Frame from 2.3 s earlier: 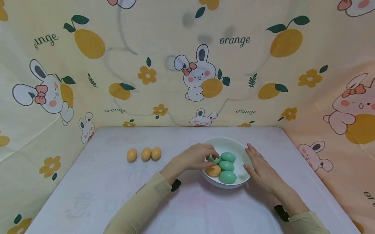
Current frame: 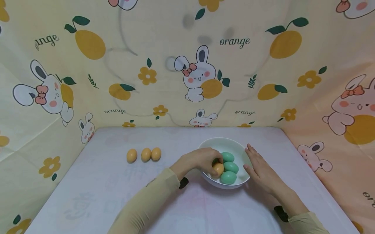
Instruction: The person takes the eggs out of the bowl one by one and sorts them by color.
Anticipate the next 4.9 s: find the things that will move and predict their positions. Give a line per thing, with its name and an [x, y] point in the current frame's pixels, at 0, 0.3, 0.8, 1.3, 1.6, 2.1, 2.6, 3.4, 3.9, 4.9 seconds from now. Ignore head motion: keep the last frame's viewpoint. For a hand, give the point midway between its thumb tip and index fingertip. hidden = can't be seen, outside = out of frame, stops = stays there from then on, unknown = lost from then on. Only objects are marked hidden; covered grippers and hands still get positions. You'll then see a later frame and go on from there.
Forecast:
yellow egg: [218, 169] [219, 167] [218, 160] [210, 152] [202, 148] [190, 145] [178, 146] [170, 152] [167, 153] [166, 154]
left hand: [224, 170] [225, 167] [225, 160] [216, 153] [208, 149] [196, 145] [185, 146] [176, 152] [174, 153] [173, 153]

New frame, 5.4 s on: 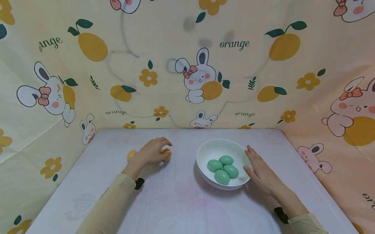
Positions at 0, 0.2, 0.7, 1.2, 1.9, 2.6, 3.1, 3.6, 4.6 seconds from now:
green egg: [214, 166] [214, 166] [214, 166] [214, 166] [214, 166] [218, 165] [217, 164] [217, 162] [211, 155]
left hand: [176, 150] [179, 148] [193, 147] [211, 151] [226, 161] [227, 167] [226, 166] [225, 164] [219, 156]

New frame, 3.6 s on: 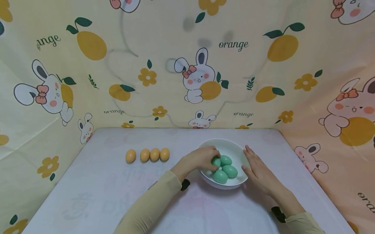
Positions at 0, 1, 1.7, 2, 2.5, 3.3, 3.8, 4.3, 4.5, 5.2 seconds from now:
green egg: [216, 162] [210, 155] [192, 153] [181, 156] [162, 161] [134, 175] [125, 180] stops
left hand: [224, 164] [218, 156] [199, 154] [188, 156] [169, 162] [142, 175] [134, 181] stops

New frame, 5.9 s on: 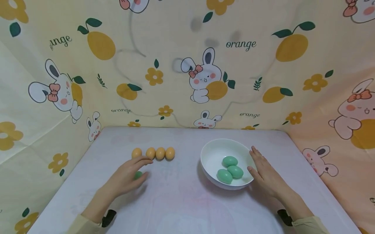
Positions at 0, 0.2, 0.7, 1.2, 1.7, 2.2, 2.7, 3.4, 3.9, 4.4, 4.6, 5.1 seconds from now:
green egg: [230, 161] [230, 161] [230, 161] [230, 161] [230, 161] [230, 161] [231, 161] [230, 161] [230, 160] [229, 157] [227, 156] [219, 154]
left hand: [156, 168] [163, 165] [185, 159] [209, 158] [228, 162] [238, 161] [238, 162] [237, 163] [237, 161] [236, 158] [234, 157] [226, 156]

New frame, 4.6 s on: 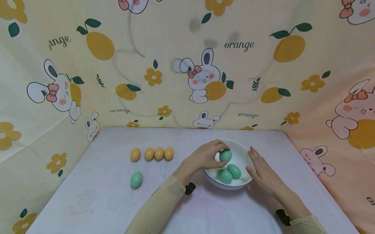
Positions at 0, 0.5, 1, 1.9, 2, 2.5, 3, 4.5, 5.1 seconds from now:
green egg: [226, 156] [217, 154] [201, 154] [168, 161] [165, 163] [154, 171] [150, 176] [148, 178] [148, 179]
left hand: [232, 157] [224, 156] [208, 155] [175, 162] [172, 163] [162, 171] [158, 177] [157, 177] [173, 164]

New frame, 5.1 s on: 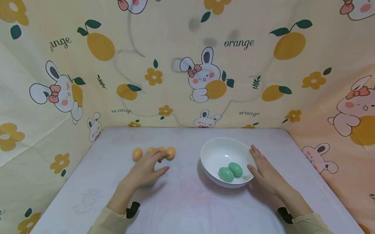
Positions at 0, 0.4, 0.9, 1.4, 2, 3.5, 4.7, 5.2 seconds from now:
green egg: [236, 170] [236, 170] [236, 170] [236, 170] [236, 170] [235, 165] [213, 158] [193, 158]
left hand: [174, 163] [192, 159] [216, 159] [234, 162] [244, 167] [245, 166] [222, 160] [202, 160]

